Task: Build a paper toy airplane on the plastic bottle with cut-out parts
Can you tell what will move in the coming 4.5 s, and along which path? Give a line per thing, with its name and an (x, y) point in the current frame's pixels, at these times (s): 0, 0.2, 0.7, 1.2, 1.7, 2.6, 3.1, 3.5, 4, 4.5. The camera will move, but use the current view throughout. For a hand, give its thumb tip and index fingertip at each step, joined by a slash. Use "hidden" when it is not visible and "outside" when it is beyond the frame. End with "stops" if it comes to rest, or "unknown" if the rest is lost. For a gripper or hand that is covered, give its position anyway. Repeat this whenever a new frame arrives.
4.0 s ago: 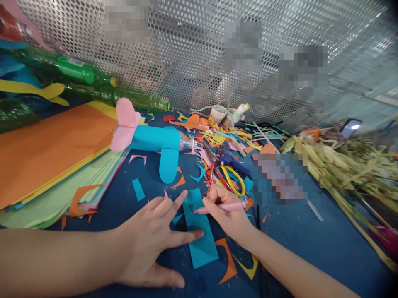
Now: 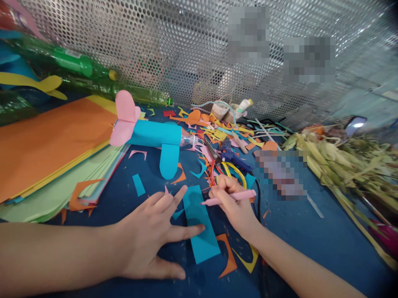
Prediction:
pink pen: (229, 198) (229, 196) (231, 184) (224, 213) (216, 207) (197, 205) (200, 208) (224, 157) (209, 166) (209, 166)
left hand: (183, 280)/(204, 228) (183, 281)/(208, 229) (168, 195)/(186, 183) (178, 192)/(189, 177) (179, 198)/(191, 184) (174, 224)/(195, 178) (166, 221)/(191, 169) (181, 198)/(191, 179) (185, 209)/(189, 182) (180, 205)/(193, 179)
right hand: (213, 187)/(228, 199) (215, 180)/(224, 196) (231, 177)/(226, 179) (218, 194)/(225, 204) (208, 194)/(216, 202) (198, 200)/(190, 194) (197, 202)/(187, 196) (217, 178)/(216, 155) (222, 176)/(232, 177) (224, 184)/(225, 172)

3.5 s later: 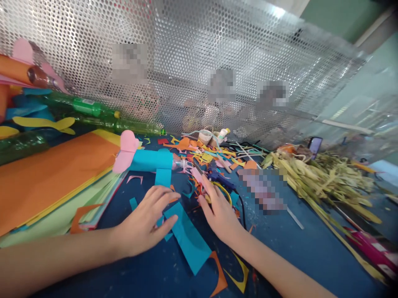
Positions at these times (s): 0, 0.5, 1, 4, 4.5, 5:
pink pen: (198, 177) (187, 184) stops
blue paper rectangle: (187, 237) (186, 236) (184, 236) (196, 210) (188, 193) (178, 141)
red and yellow handled scissors: (208, 181) (206, 185) (206, 187) (226, 195) (217, 186) (207, 177)
left hand: (173, 214)/(181, 197) (177, 227)/(180, 201) (173, 222)/(183, 197) (197, 199)/(191, 209) (191, 185)/(188, 191) (183, 134)/(181, 145)
right hand: (203, 195)/(201, 176) (209, 194)/(219, 195) (211, 201)/(212, 190) (205, 203)/(210, 198) unknown

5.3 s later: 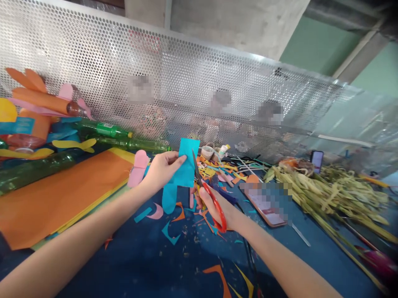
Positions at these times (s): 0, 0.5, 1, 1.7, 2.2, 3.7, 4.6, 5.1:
blue paper rectangle: (187, 163) (187, 165) (188, 165) (188, 165) (188, 166) (195, 170) (192, 171) (191, 169)
left hand: (187, 157)/(185, 166) (186, 159)/(182, 169) (188, 160)/(183, 162) (187, 160)/(184, 162) (189, 160)/(187, 161) (194, 165)/(194, 165) (192, 161)/(193, 161) (192, 163)/(194, 164)
right hand: (198, 188)/(198, 203) (196, 193)/(199, 204) (199, 187)/(204, 200) (202, 187)/(210, 200) (202, 187)/(207, 201) (206, 185)/(204, 201) (206, 187)/(209, 207) (211, 182)/(202, 204)

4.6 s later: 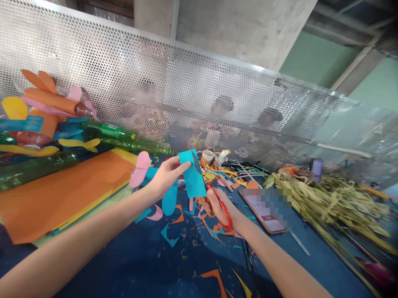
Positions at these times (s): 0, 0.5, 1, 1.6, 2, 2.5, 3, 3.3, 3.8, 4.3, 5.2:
left hand: (193, 163)/(194, 163) (193, 165)/(195, 166) (196, 167)/(198, 168) (195, 167)/(197, 168) (195, 167)/(198, 170) (196, 169)/(198, 169) (196, 168)/(195, 173) (197, 167)/(195, 173) (197, 168)/(195, 175) (194, 165)/(195, 171) (192, 163)/(193, 168)
right hand: (206, 189)/(209, 209) (211, 184)/(202, 206) (203, 189)/(202, 203) (205, 190)/(204, 204) (204, 190)/(203, 206) (204, 189)/(205, 209) (204, 188)/(205, 208) (205, 188)/(208, 211) (205, 190)/(207, 212) unknown

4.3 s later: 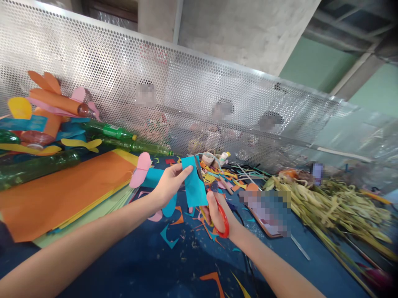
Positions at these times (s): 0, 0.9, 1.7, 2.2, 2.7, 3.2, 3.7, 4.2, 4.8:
blue paper rectangle: (195, 180) (189, 179) (180, 181) (186, 187) (189, 190) (184, 186) (186, 192) (188, 184) (194, 167)
red and yellow handled scissors: (207, 187) (205, 187) (203, 188) (207, 187) (208, 186) (208, 185) (215, 177) (210, 183) (219, 180)
left hand: (194, 167)/(195, 173) (192, 164)/(194, 170) (191, 165)/(191, 173) (197, 173)/(195, 184) (199, 174)/(195, 184) (197, 171)/(197, 178) (196, 189)/(198, 194) (192, 177)/(194, 172) (200, 177)/(198, 181)

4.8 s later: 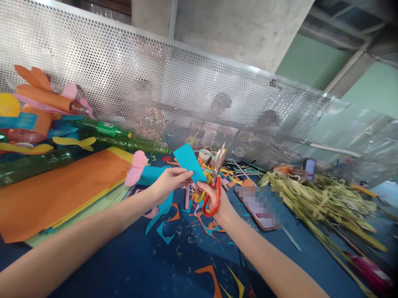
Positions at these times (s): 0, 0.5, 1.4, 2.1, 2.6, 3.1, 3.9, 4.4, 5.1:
blue paper rectangle: (190, 164) (188, 165) (173, 156) (173, 157) (172, 155) (174, 153) stops
red and yellow handled scissors: (215, 176) (213, 176) (198, 187) (198, 185) (198, 184) (196, 184) stops
left hand: (195, 173)/(193, 178) (193, 172)/(192, 177) (187, 162)/(186, 168) (188, 163)/(186, 170) (187, 161)/(186, 166) (182, 155)/(184, 164) (178, 153)/(180, 165) (179, 156)/(179, 163) (178, 154)/(177, 163)
right hand: (197, 182)/(201, 182) (196, 182)/(200, 186) (194, 191)/(193, 206) (194, 187)/(195, 204) (197, 188)/(197, 206) (194, 190)/(200, 206) stops

